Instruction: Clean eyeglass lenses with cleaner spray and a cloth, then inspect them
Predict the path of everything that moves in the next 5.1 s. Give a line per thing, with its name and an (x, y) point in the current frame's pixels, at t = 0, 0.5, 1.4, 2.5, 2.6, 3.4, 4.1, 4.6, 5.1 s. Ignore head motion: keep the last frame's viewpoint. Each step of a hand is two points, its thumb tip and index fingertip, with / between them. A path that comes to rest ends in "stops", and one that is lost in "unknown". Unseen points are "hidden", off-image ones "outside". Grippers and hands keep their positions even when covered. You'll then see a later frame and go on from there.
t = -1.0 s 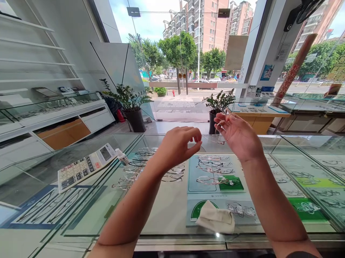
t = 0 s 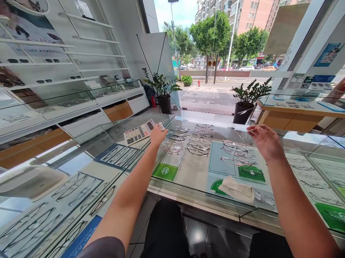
thin metal-framed eyeglasses: (244, 131) (249, 127) (234, 133) (236, 131) (235, 132) (242, 129) (249, 128) stops
small white spray bottle: (161, 128) (193, 113) (213, 133) (223, 141) (223, 141) (184, 119) (147, 131) (151, 133) (156, 136)
cream cleaning cloth: (237, 191) (237, 191) (237, 191) (237, 191) (237, 191) (237, 191) (237, 191) (237, 191) (245, 188)
left hand: (167, 130)/(162, 127) (199, 116)/(196, 114) (209, 123)/(214, 139) (230, 140)/(220, 147) (229, 138)/(221, 146) (187, 123)/(185, 119) (157, 136)/(149, 132) (167, 139)/(156, 132) (246, 194)/(249, 187)
right hand: (257, 128)/(256, 129) (253, 128)/(253, 129) (234, 135)/(233, 137) (236, 132)/(235, 134) (236, 132)/(234, 134) (245, 130)/(245, 130) (251, 128)/(252, 128) (252, 128)/(251, 128) (251, 128)/(250, 129)

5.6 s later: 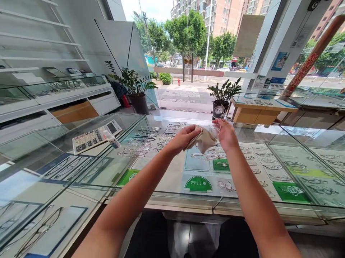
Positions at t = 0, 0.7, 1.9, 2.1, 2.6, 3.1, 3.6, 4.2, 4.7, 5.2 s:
thin metal-framed eyeglasses: (217, 120) (196, 128) (195, 131) (195, 131) (194, 133) (194, 133) (195, 133) (196, 133) (195, 133) (191, 134)
cream cleaning cloth: (204, 139) (190, 132) (195, 129) (195, 129) (193, 133) (193, 134) (194, 134) (193, 132) (193, 131) (191, 133)
left hand: (203, 130)/(201, 135) (187, 123)/(187, 127) (194, 130)/(197, 128) (194, 130)/(197, 129) (192, 128)/(194, 132) (190, 126)/(194, 130) (193, 129)/(192, 131) (196, 133)/(195, 129) (196, 132)/(195, 133) (195, 128)/(192, 134)
right hand: (218, 119)/(218, 121) (199, 129)/(198, 133) (198, 133)/(196, 135) (197, 134)/(195, 136) (196, 136)/(194, 139) (195, 138)/(196, 141) (193, 139)/(194, 142) (194, 137)/(194, 138) (195, 136)/(195, 136) (192, 138)/(192, 139)

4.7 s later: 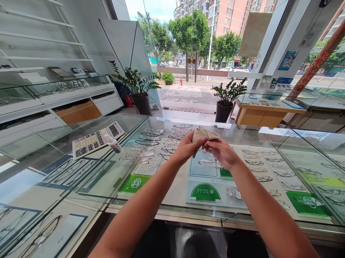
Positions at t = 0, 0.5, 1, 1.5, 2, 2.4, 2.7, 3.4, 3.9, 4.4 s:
thin metal-framed eyeglasses: (205, 139) (202, 139) (202, 142) (204, 139) (203, 141) (203, 141) (207, 139) (206, 139) (211, 138) (220, 131)
cream cleaning cloth: (204, 137) (201, 139) (201, 141) (203, 135) (202, 139) (202, 137) (202, 136) (201, 138) (207, 140) (202, 146)
left hand: (208, 138)/(205, 138) (207, 134)/(202, 139) (199, 128)/(200, 142) (205, 140)/(207, 135) (206, 134)/(202, 140) (197, 127)/(200, 136) (196, 126)/(202, 133) (207, 140)/(207, 121) (210, 144)/(216, 129) (197, 126)/(206, 131)
right hand: (206, 142)/(205, 142) (203, 145)/(202, 145) (202, 144)/(201, 146) (207, 141)/(207, 144) (203, 145)/(202, 146) (205, 142)/(205, 144) (212, 137)/(211, 141) (203, 140)/(204, 145) (209, 136)/(210, 142) (222, 129)/(220, 132)

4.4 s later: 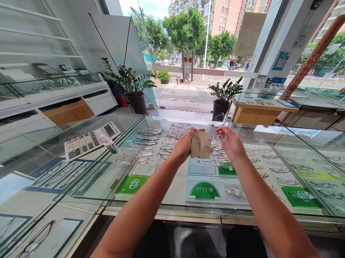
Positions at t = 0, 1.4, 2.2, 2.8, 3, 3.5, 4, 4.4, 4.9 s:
thin metal-framed eyeglasses: (219, 129) (211, 134) (211, 132) stops
cream cleaning cloth: (202, 145) (206, 149) (207, 150) (209, 148) (210, 147) (210, 148) (210, 145) stops
left hand: (197, 124)/(205, 130) (205, 133)/(206, 137) (211, 140)/(211, 145) (216, 148)/(217, 143) (216, 147)/(217, 143) (216, 143)/(213, 146) (213, 140)/(212, 144) (210, 137)/(211, 141) (211, 137)/(211, 138)
right hand: (222, 128)/(220, 130) (213, 131)/(211, 135) (213, 132)/(211, 136) (215, 131)/(213, 135) (215, 131)/(213, 134) (215, 131)/(213, 134) (214, 133)/(212, 133) (213, 134)/(213, 134) (211, 136)/(211, 135)

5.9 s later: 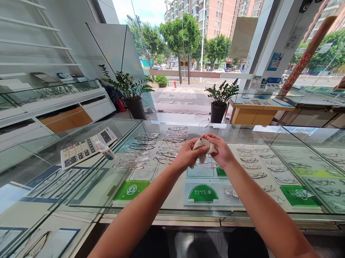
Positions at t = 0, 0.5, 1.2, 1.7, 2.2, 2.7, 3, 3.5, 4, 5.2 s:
thin metal-framed eyeglasses: (204, 133) (206, 133) (204, 133) (203, 133) (205, 133) (203, 133) (203, 133) (205, 134) (206, 133) (215, 136)
cream cleaning cloth: (204, 148) (204, 148) (204, 148) (203, 148) (203, 150) (202, 149) (200, 150) (204, 152) (199, 149) (210, 154)
left hand: (209, 148)/(208, 146) (210, 148)/(209, 143) (212, 149)/(208, 147) (211, 146)/(206, 145) (208, 144)/(208, 146) (209, 143)/(207, 143) (205, 139)/(205, 139) (204, 138)/(206, 146) (207, 143)/(207, 140) (216, 150)/(221, 149)
right hand: (206, 137)/(206, 138) (207, 136)/(207, 136) (206, 137)/(205, 137) (205, 137)/(206, 137) (206, 137)/(207, 137) (204, 138)/(205, 138) (205, 138)/(204, 140) (206, 136)/(208, 138) (205, 137)/(206, 137) (214, 133)/(213, 136)

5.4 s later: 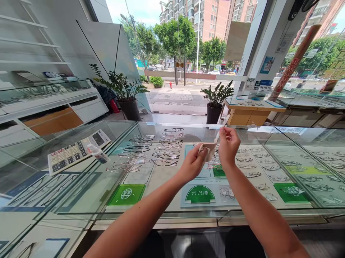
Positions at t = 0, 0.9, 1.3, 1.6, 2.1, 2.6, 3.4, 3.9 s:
thin metal-framed eyeglasses: (218, 136) (213, 137) (202, 144) (201, 117) (196, 90) (203, 93) (206, 93) (207, 91)
cream cleaning cloth: (208, 150) (211, 192) stops
left hand: (209, 149)/(214, 150) (210, 156)/(207, 147) (202, 146)/(196, 131) (195, 120)/(180, 107) (196, 97)/(172, 83) (201, 102)/(181, 88) (196, 101)/(179, 88) (195, 100)/(181, 90)
right hand: (222, 127)/(221, 131) (216, 131)/(214, 134) (207, 142)/(206, 147) (215, 123)/(219, 110) (213, 104)/(230, 84) (215, 103)/(228, 90) (221, 102)/(232, 90) (225, 99)/(234, 86)

